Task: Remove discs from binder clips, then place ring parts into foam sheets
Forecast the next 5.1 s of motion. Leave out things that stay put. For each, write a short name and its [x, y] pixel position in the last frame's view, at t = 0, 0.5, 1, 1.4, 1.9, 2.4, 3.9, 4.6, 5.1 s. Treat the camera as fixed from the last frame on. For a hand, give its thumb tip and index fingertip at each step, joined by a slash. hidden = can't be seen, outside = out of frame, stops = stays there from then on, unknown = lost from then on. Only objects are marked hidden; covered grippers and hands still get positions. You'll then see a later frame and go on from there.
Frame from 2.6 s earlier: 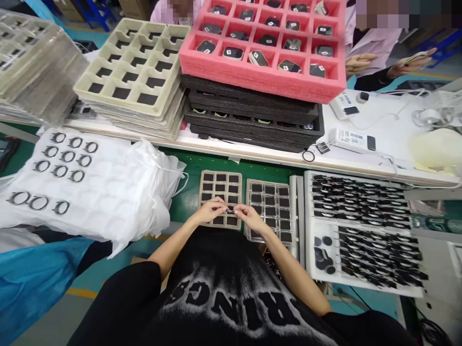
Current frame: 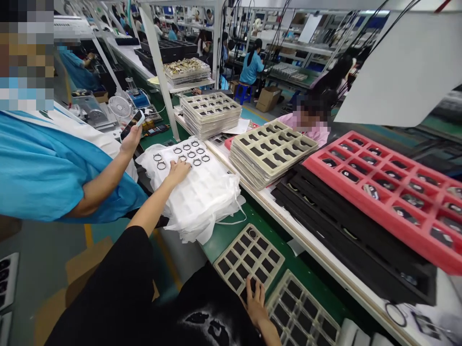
black ring part: [188, 164] [187, 168] [189, 216] [180, 217] [193, 223] [251, 234] [247, 239] stops
black ring part: [197, 162] [197, 162] [196, 166] hidden hidden hidden [256, 251] stops
black ring part: [205, 159] [205, 159] [205, 159] [204, 159] [210, 162] [270, 255] [263, 242] stops
left hand: [189, 167]/[189, 168] [190, 171]/[187, 172] [190, 216]/[187, 223] [180, 217]/[176, 226] [193, 227]/[188, 233] [254, 238]/[250, 239] [241, 254]/[242, 254] [237, 262]/[243, 252] [226, 275]/[234, 266]
right hand: [242, 298]/[248, 279] [209, 193]/[205, 191] [192, 167]/[194, 166] [204, 159]/[205, 161] [209, 166]/[211, 164] [268, 260]/[265, 258] [259, 259]/[256, 256] [263, 255]/[261, 247] [261, 258]/[259, 250]

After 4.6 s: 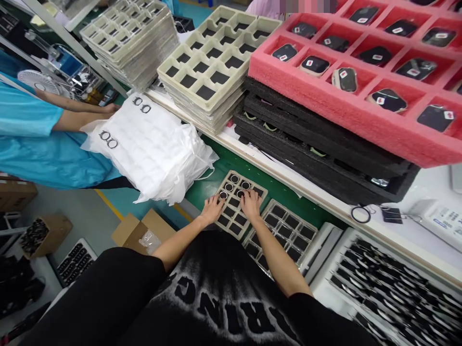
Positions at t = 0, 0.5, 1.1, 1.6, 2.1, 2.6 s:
left hand: [220, 208]/[225, 199] [211, 220]/[218, 212] [198, 211]/[204, 207] [160, 181]/[162, 179] [163, 184]/[162, 180] [146, 179]/[146, 174]
right hand: [243, 196]/[242, 190] [242, 199]/[241, 193] [230, 212]/[237, 202] [231, 213]/[235, 206] stops

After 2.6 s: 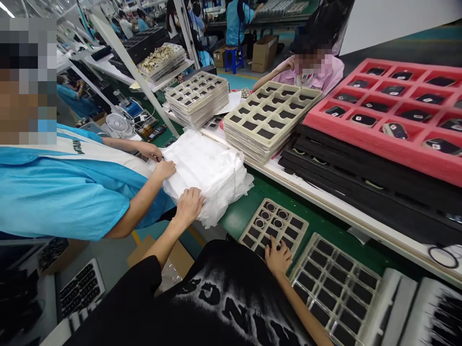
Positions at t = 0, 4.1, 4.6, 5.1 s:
white foam sheet: [201, 171] [152, 288] [152, 288] hidden
left hand: [203, 197]/[200, 193] [188, 276]/[187, 276] unknown

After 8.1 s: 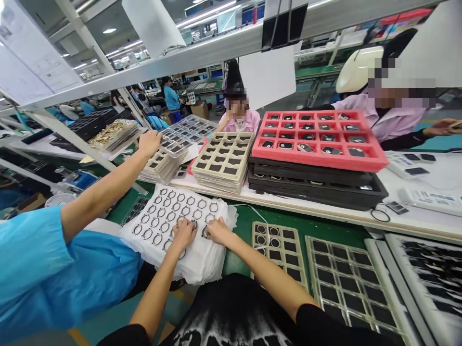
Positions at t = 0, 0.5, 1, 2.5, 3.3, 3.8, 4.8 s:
black ring part: hidden hidden hidden [262, 262] [261, 276] [261, 278] [262, 283]
black ring part: [206, 232] [208, 213] [248, 247] [281, 250] [280, 259] stops
black ring part: [193, 225] [197, 211] [241, 237] hidden [260, 263] stops
left hand: [196, 229]/[195, 229] [194, 214]/[195, 215] [240, 239]/[240, 241] [263, 266]/[261, 268] [264, 274]/[261, 275] [264, 286]/[259, 290] unknown
right hand: [208, 237]/[208, 237] [207, 219]/[208, 219] [247, 250]/[245, 250] [280, 258]/[278, 263] [281, 276]/[278, 276] [284, 280]/[277, 272] [256, 263]/[248, 259]

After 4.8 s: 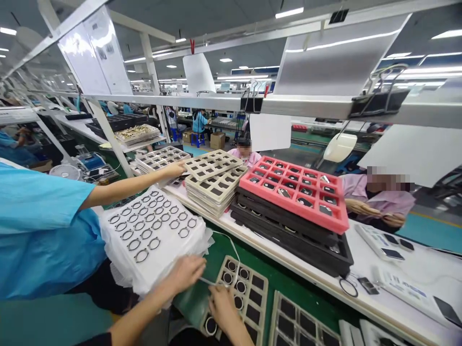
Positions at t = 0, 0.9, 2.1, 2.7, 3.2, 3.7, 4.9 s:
black ring part: [174, 224] [174, 224] [177, 225] hidden hidden hidden [213, 308]
black ring part: [192, 223] [192, 223] [192, 223] [194, 224] [194, 225] [194, 223] [230, 336]
right hand: [212, 298]/[206, 292] [182, 242]/[182, 239] [182, 243]/[181, 242] [191, 229]/[191, 229] [194, 229]/[194, 229] [194, 227]/[195, 225] outside

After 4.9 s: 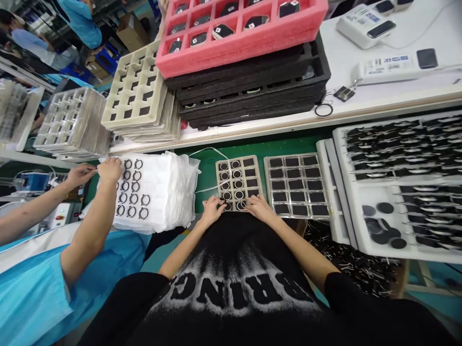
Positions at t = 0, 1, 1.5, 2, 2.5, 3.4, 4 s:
black ring part: [221, 203] [255, 191] [253, 191] [243, 185] [249, 182] [250, 186] [250, 186]
left hand: [225, 205]/[223, 206] [256, 195]/[252, 197] [252, 193]/[249, 196] [244, 188]/[244, 188] [251, 185]/[249, 188] [176, 200]/[180, 195] [149, 218]/[149, 221]
right hand: [245, 209]/[247, 212] [258, 209]/[256, 208] [258, 207]/[255, 209] [259, 194]/[255, 194] [255, 196]/[254, 197] [252, 202]/[255, 203] [189, 209]/[186, 204]

